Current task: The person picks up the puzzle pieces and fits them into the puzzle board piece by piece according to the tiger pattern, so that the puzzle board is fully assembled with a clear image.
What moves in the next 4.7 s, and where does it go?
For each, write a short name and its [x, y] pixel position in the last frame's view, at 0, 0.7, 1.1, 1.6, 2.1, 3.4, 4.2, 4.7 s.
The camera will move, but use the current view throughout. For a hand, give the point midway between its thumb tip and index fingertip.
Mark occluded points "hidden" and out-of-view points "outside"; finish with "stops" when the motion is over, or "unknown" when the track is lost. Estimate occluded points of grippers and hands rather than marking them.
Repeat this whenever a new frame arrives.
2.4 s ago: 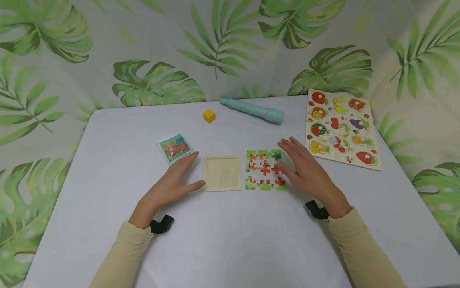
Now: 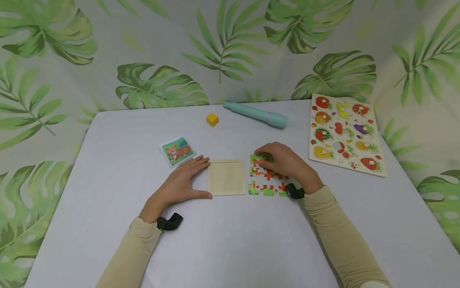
green and orange corner puzzle piece: [255, 160] [255, 160] [255, 160] [254, 159] [254, 159] [243, 155] [238, 154] [232, 155]
right hand: [260, 160] [259, 160] [259, 160] [258, 159] [258, 159] [249, 156] [244, 154] [237, 155]

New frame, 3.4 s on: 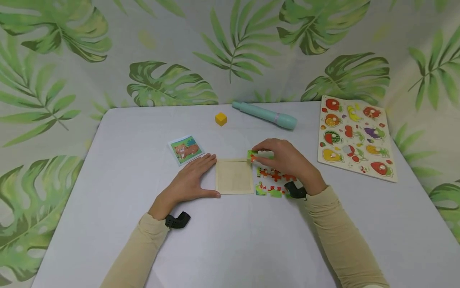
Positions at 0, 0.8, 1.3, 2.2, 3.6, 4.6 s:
green and orange corner puzzle piece: [252, 156] [247, 154] [241, 156] [231, 159] [222, 167] [223, 168]
right hand: [257, 156] [253, 155] [246, 156] [237, 160] [228, 166] [228, 169]

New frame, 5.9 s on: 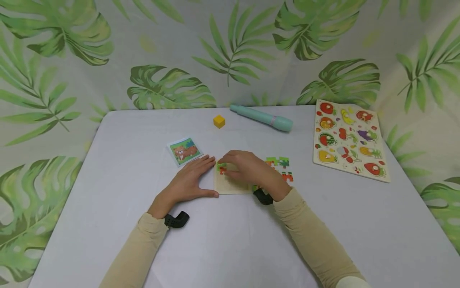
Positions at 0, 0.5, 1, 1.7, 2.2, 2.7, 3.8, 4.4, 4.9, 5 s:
right hand: [226, 168] [230, 165] [238, 164] [248, 160] [254, 158] [261, 155] [272, 152] [274, 157] stops

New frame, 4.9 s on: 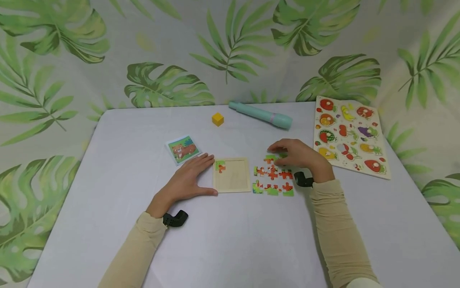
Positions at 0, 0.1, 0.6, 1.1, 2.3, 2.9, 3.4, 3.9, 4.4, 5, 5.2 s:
green and orange edge puzzle piece: [270, 158] [270, 158] [271, 158] [271, 159] [271, 157] [271, 154] [270, 151] [267, 149] [258, 150] [249, 151] [246, 153]
right hand: [274, 157] [274, 157] [274, 159] [274, 159] [275, 158] [275, 153] [273, 152] [271, 150] [263, 152] [253, 153] [251, 155]

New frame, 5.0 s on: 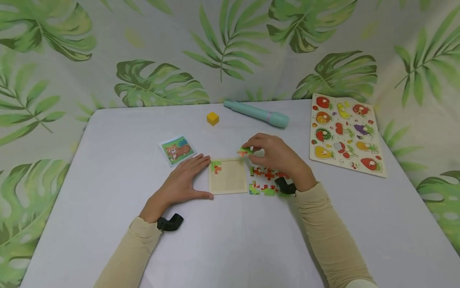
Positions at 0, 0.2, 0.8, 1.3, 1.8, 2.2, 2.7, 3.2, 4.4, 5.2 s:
green and orange edge puzzle piece: [244, 151] [241, 153] [237, 155] [233, 159] [227, 164] stops
right hand: [249, 153] [247, 155] [242, 158] [238, 161] [232, 164] [230, 166] [229, 166] [229, 167] [232, 162] [240, 160]

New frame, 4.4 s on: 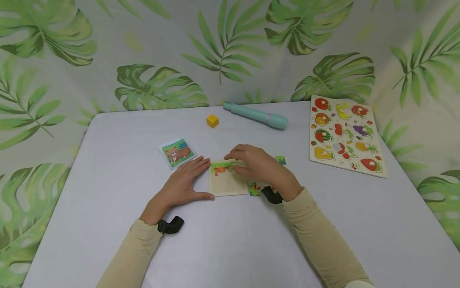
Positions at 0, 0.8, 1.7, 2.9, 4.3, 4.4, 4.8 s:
right hand: [232, 164] [240, 162] [253, 157] [275, 156] [281, 161] stops

